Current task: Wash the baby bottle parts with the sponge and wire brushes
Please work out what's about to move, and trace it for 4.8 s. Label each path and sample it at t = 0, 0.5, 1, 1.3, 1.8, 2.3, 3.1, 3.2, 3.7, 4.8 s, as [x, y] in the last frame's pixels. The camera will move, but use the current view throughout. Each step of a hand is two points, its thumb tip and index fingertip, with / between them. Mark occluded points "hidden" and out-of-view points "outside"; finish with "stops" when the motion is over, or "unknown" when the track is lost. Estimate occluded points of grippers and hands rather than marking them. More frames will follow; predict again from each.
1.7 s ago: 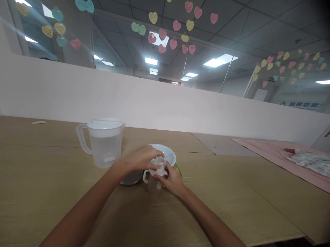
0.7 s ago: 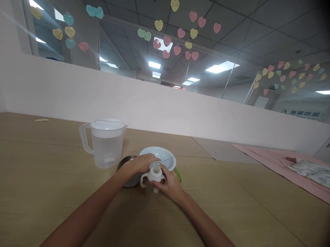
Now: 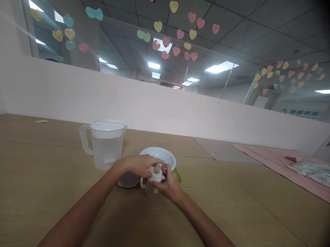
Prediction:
white screw collar ring: [156, 174] [157, 175] [157, 175] [162, 175] [158, 173] [157, 160] [157, 142] [156, 137] [138, 125] [155, 142]
clear silicone nipple: [157, 168] [157, 168] [156, 169] [157, 169] [158, 167] [156, 153] [156, 137] [152, 134] [133, 122] [153, 139]
bottle straw with weighted ball: [156, 189] [156, 189] [156, 189] [156, 189] [156, 189] [156, 172] [158, 157] [159, 147] [167, 146] [160, 161]
left hand: [153, 176]/[167, 170] [153, 177]/[163, 171] [153, 178]/[158, 172] [164, 171]/[156, 174] [159, 164]/[155, 167] [159, 150]/[153, 155] [154, 134]/[158, 133] [150, 130]/[153, 129] [131, 119]/[132, 118] [153, 138]/[156, 138]
right hand: [152, 183]/[160, 171] [154, 182]/[164, 175] [153, 183]/[165, 176] [154, 181]/[164, 176] [153, 181]/[163, 172] [153, 180]/[158, 167] [160, 149]/[159, 148] [160, 143]/[157, 142] [167, 144]/[165, 145] [154, 154]/[153, 141]

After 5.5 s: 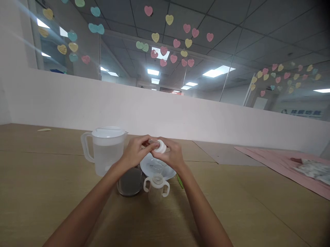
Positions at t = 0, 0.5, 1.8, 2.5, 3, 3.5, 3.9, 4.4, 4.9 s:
translucent plastic pitcher: [108, 150] [108, 150] [108, 150] [113, 150] [124, 146] [131, 144] [131, 145] [130, 145] [128, 145]
white screw collar ring: [161, 147] [165, 145] [164, 173] stops
clear silicone nipple: [156, 145] [154, 146] [164, 165] stops
left hand: [158, 145]/[159, 143] [156, 148]/[153, 149] [98, 129]/[88, 133] [115, 138]/[98, 128] [135, 147]/[126, 123] [143, 158]/[143, 128] [144, 159]/[144, 129] stops
right hand: [154, 149]/[153, 143] [158, 149]/[161, 145] [175, 147]/[180, 155] [184, 146]/[186, 153] [184, 148]/[186, 154] unknown

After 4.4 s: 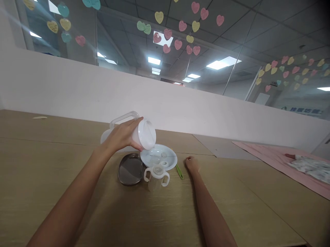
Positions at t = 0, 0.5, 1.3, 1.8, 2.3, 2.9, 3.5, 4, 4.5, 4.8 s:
translucent plastic pitcher: [130, 134] [128, 135] [137, 143] [137, 143] [121, 131] [106, 138] [107, 141] stops
yellow sponge brush with green handle: [179, 171] [179, 171] [179, 171] [179, 171] [179, 171] [179, 171] [179, 171] [179, 171] [180, 175] [175, 157]
bottle straw with weighted ball: [160, 158] [160, 158] [160, 158] [160, 158] [160, 158] [160, 158] [160, 158] [160, 158] [160, 153] [160, 150]
left hand: [143, 150]/[144, 120] [142, 151]/[146, 121] [144, 160]/[155, 128] [144, 160]/[156, 128] [131, 127]/[117, 105] [113, 122]/[87, 115] [114, 128]/[91, 117] [116, 134]/[98, 115] unknown
right hand: [188, 160]/[187, 160] [188, 160]/[187, 160] [188, 160]/[186, 160] [188, 160]/[186, 160] [188, 160]/[187, 160] [188, 160]/[186, 160] [188, 160]/[186, 160] [185, 161]/[184, 161] [177, 160]/[177, 163] [175, 162]/[175, 164]

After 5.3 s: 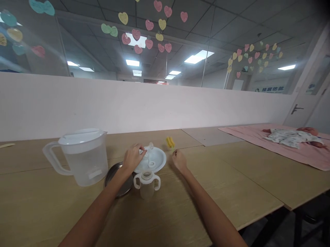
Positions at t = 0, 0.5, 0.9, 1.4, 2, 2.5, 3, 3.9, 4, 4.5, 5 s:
yellow sponge brush with green handle: [172, 146] [157, 143] [158, 143] [153, 148] [153, 152] [158, 148] [157, 148] [157, 149] [157, 150] [154, 156] [163, 146]
clear silicone nipple: hidden hidden hidden hidden hidden hidden hidden [144, 158] [143, 151] [144, 152] hidden
bottle straw with weighted ball: [147, 149] [144, 143] [140, 141] [133, 141] [130, 144] [108, 181] [106, 180] [99, 179] stops
left hand: [146, 150]/[144, 150] [144, 140]/[145, 141] [142, 139]/[145, 139] [136, 135]/[139, 139] [135, 138]/[137, 139] [119, 171]/[118, 174] unknown
right hand: [175, 153]/[173, 155] [163, 154]/[161, 150] [165, 153]/[163, 149] [162, 156]/[158, 153] [167, 158]/[161, 154] [170, 156]/[166, 152] [169, 156]/[165, 152] [168, 157]/[165, 154] [168, 157]/[164, 154] [165, 160]/[161, 157] [174, 153]/[170, 151]

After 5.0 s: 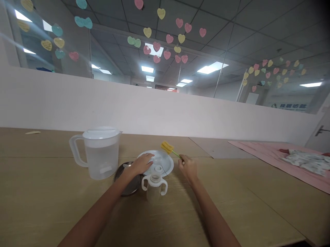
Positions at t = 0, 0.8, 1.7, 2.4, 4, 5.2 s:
yellow sponge brush with green handle: [171, 151] [167, 160] [169, 149] [163, 153] [164, 152] [167, 153]
clear dome bottle cap: [152, 165] hidden [155, 142] [155, 149] hidden [129, 167]
right hand: [182, 160]/[178, 157] [176, 163]/[175, 165] [177, 161]/[172, 157] [176, 163]/[170, 155] [177, 161]/[172, 155] [180, 162]/[175, 158]

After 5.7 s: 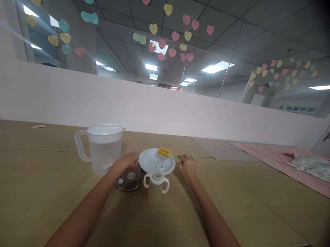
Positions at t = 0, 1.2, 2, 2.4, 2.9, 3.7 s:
yellow sponge brush with green handle: [169, 154] [166, 159] [170, 155] [171, 146] [167, 149] [167, 150]
white screw collar ring: [160, 167] [158, 167] [159, 162] [159, 147] [158, 139] [135, 160]
left hand: [132, 171]/[136, 168] [157, 168]/[158, 169] [160, 167]/[155, 167] [160, 152]/[159, 150] [158, 145]/[156, 143] [129, 165]/[135, 156]

